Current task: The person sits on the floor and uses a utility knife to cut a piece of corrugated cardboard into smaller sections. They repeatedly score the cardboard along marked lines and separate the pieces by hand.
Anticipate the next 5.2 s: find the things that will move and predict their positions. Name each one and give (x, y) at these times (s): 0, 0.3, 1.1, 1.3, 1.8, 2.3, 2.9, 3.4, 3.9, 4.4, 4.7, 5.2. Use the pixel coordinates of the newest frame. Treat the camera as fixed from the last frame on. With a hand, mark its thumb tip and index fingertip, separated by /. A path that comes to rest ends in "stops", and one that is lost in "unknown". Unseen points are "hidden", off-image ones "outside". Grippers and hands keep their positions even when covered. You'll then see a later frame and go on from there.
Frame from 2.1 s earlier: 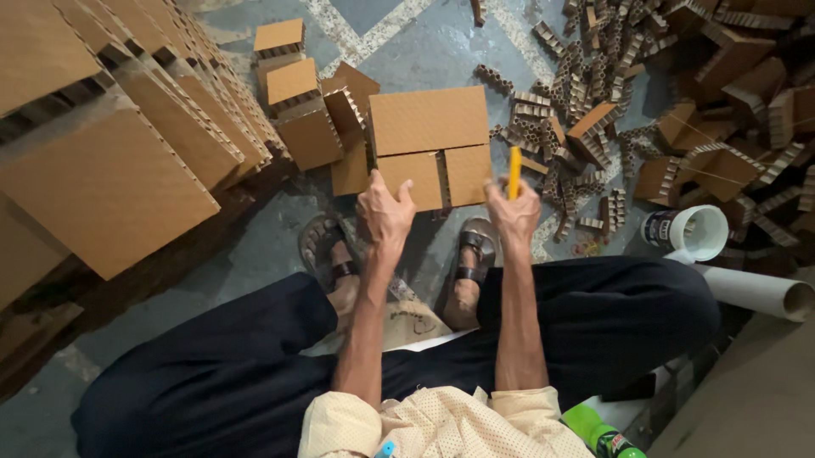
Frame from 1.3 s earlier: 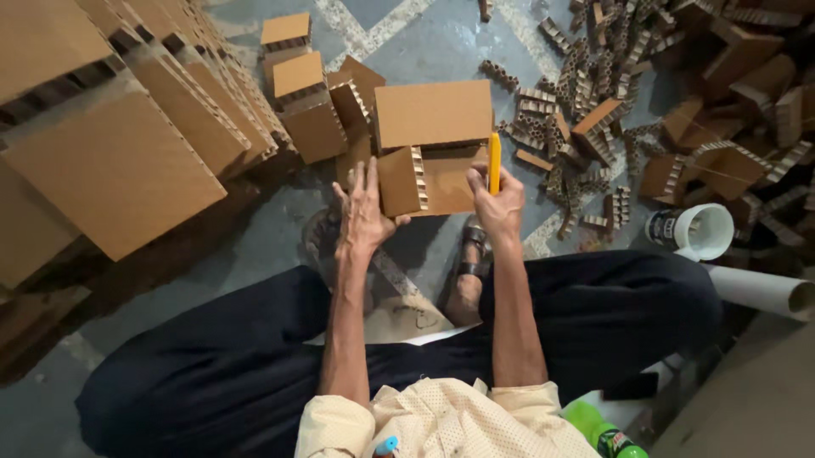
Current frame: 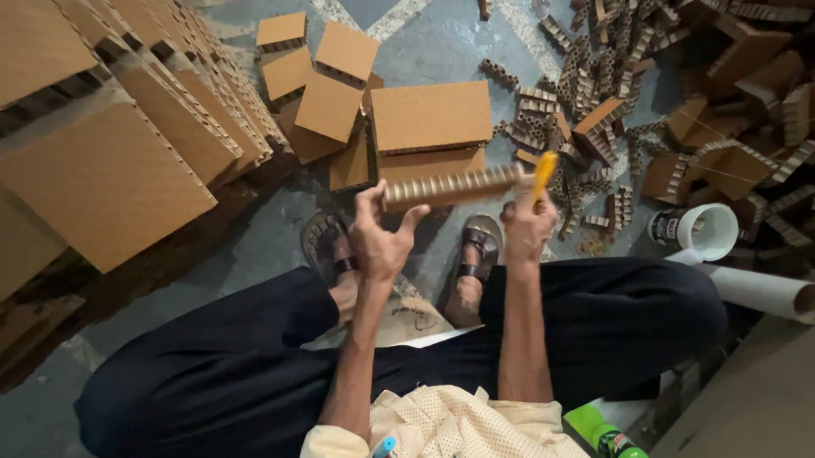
yellow utility knife: (542, 176) (532, 194) (509, 172) (471, 133) (458, 121) (456, 120) (456, 117) (460, 144) (458, 165) (455, 164) (461, 170) (540, 163)
honeycomb cardboard piece: (337, 80) (337, 80) (337, 80) (337, 80) (337, 80) (337, 80) (337, 80) (337, 80) (337, 80) (337, 80) (357, 80) (375, 83)
honeycomb cardboard piece: (452, 188) (442, 190) (435, 191) stops
honeycomb cardboard piece: (432, 116) (432, 116) (432, 116) (440, 118) (437, 114) (437, 112) (437, 111) (438, 114) (436, 117) (439, 114) (445, 116) (476, 128)
left hand: (410, 209)/(387, 201) (395, 205)/(377, 188) (439, 166)/(402, 94) (440, 167)/(422, 75) (436, 156)/(438, 95) (435, 156)/(438, 94) (436, 149)/(429, 87) (433, 154)/(428, 88) (435, 155)/(429, 87) (435, 157)/(426, 85) (427, 160)/(424, 84) (454, 187)/(448, 86)
right hand: (526, 181)/(510, 182) (520, 187)/(515, 188) (496, 172)/(511, 164) (463, 146)/(470, 137) (453, 137)/(458, 108) (454, 137)/(457, 105) (458, 135)/(457, 100) (457, 165)/(459, 128) (456, 181)/(458, 149) (453, 182)/(454, 148) (457, 180)/(462, 152) (519, 140)/(523, 156)

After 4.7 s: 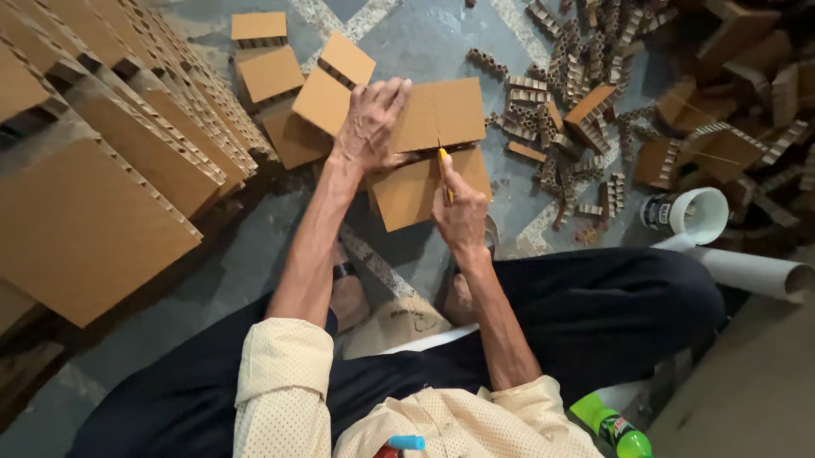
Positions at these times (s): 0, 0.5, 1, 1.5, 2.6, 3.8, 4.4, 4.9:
yellow utility knife: (446, 170) (526, 160) (514, 176) (504, 177) (490, 158) (468, 151) (429, 126) (427, 126)
honeycomb cardboard piece: (427, 116) (457, 128) (452, 164) (449, 164) (435, 149) (276, 79) stops
left hand: (411, 160)/(404, 83) (440, 189)/(428, 88) (453, 178)/(458, 160) (449, 189)/(451, 164) (454, 193)/(458, 168) (407, 163)/(400, 100) (401, 157)/(404, 103) (403, 156)/(404, 104)
right hand: (443, 181)/(446, 152) (503, 137)/(508, 153) (503, 156)/(496, 164) (493, 162)/(484, 167) (467, 159)/(467, 151) (455, 155)/(465, 138) (430, 134)/(430, 105) (427, 133)/(425, 120)

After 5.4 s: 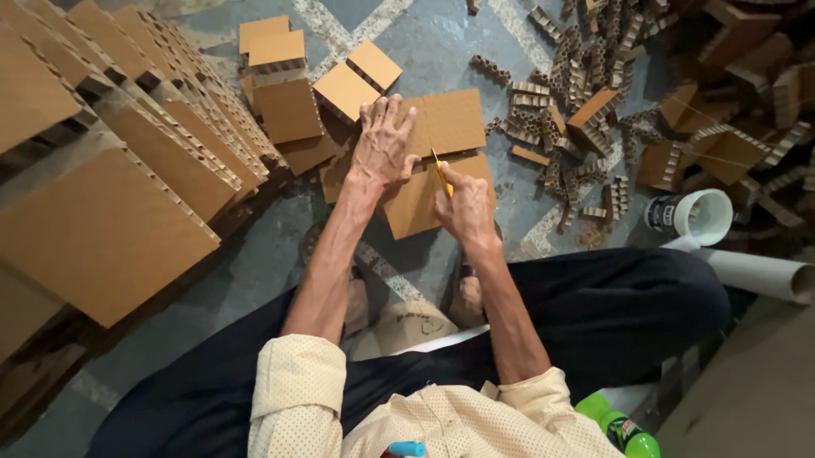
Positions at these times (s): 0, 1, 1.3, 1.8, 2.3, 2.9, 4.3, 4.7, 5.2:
yellow utility knife: (443, 176) (445, 134) (445, 131) (446, 132) (445, 123) (451, 151) (455, 177) stops
right hand: (440, 186)/(438, 162) (446, 146)/(450, 116) (445, 144)/(448, 113) (446, 143)/(448, 115) (445, 136)/(443, 110) (450, 161)/(448, 137) (452, 189)/(452, 164) stops

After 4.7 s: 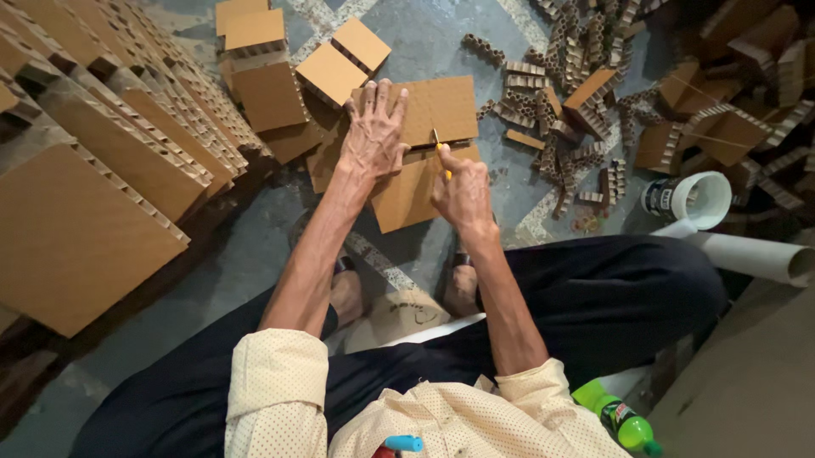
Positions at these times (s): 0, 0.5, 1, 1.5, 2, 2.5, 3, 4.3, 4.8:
yellow utility knife: (443, 159) (441, 162) (445, 161) (444, 173) (513, 139) (533, 177) (490, 177) (609, 130) (489, 169)
honeycomb cardboard piece: (419, 113) (419, 111) (422, 104) (417, 111) (436, 125) (455, 166) (454, 190) (309, 49) (309, 75)
left hand: (404, 151)/(401, 91) (405, 153)/(402, 89) (405, 143)/(400, 82) (400, 149)/(400, 88) (424, 171)/(426, 94) (450, 177)/(439, 156) (473, 192)/(472, 174) (321, 95)/(268, 33) (397, 169)/(347, 102)
right hand: (441, 171)/(442, 146) (441, 173)/(440, 146) (441, 175)/(443, 144) (440, 185)/(448, 154) (482, 124)/(501, 117) (509, 164)/(502, 164) (489, 165)/(469, 161) (602, 112)/(626, 109) (477, 168)/(491, 161)

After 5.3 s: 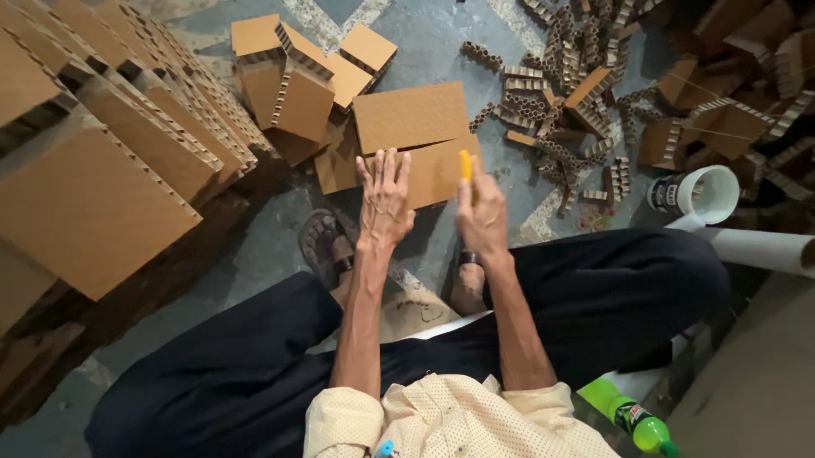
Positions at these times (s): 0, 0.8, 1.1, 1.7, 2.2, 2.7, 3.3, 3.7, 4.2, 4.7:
yellow utility knife: (466, 172) (446, 179) (447, 179) (446, 176) (449, 191) (454, 207) (455, 214) (453, 218) (449, 180) (449, 179)
left hand: (412, 211)/(406, 154) (420, 209)/(424, 157) stops
right hand: (465, 181)/(475, 155) (443, 190)/(448, 164) (443, 190)/(448, 163) (446, 182)/(445, 163) (450, 207)/(450, 184) (454, 221)/(454, 198) (456, 232)/(454, 205) (451, 230)/(454, 208) (447, 191)/(451, 163) (448, 188)/(449, 164)

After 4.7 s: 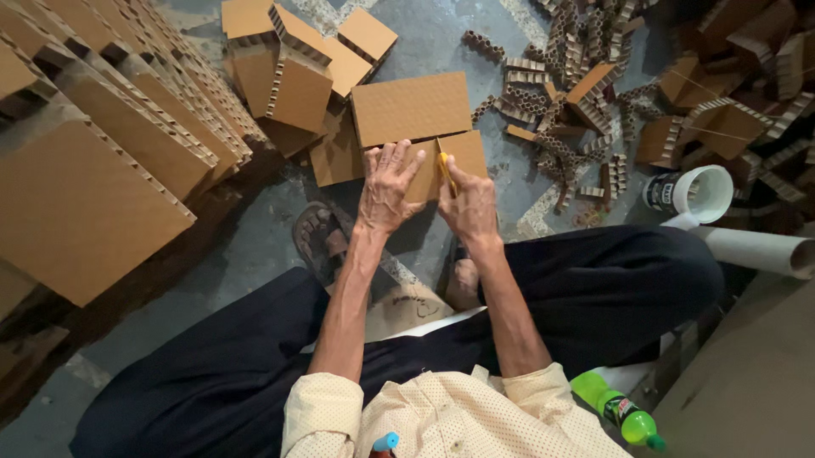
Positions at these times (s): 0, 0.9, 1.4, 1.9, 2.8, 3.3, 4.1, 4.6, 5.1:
yellow utility knife: (447, 169) (522, 223) (505, 196) (458, 220) (489, 192) (595, 168) (481, 129) stops
honeycomb cardboard piece: (429, 169) (454, 194) (427, 207) (419, 194) (430, 206) (341, 99) (328, 83) stops
honeycomb cardboard piece: hidden (427, 183) (427, 183) (427, 183) (427, 183) (427, 183) (423, 166) stops
left hand: (420, 202)/(422, 150) (455, 232)/(411, 158) (424, 203)/(410, 202) (452, 213)/(430, 204) (440, 233)/(438, 215) (341, 132)/(301, 65) (413, 200)/(396, 120) (413, 205)/(398, 124) (419, 203)/(406, 126)
right hand: (446, 178)/(448, 153) (501, 196)/(497, 185) (479, 182)/(476, 176) (445, 206)/(441, 184) (474, 177)/(470, 180) (585, 150)/(629, 142) (461, 128)/(481, 106) (454, 133)/(468, 129) (457, 136)/(467, 132)

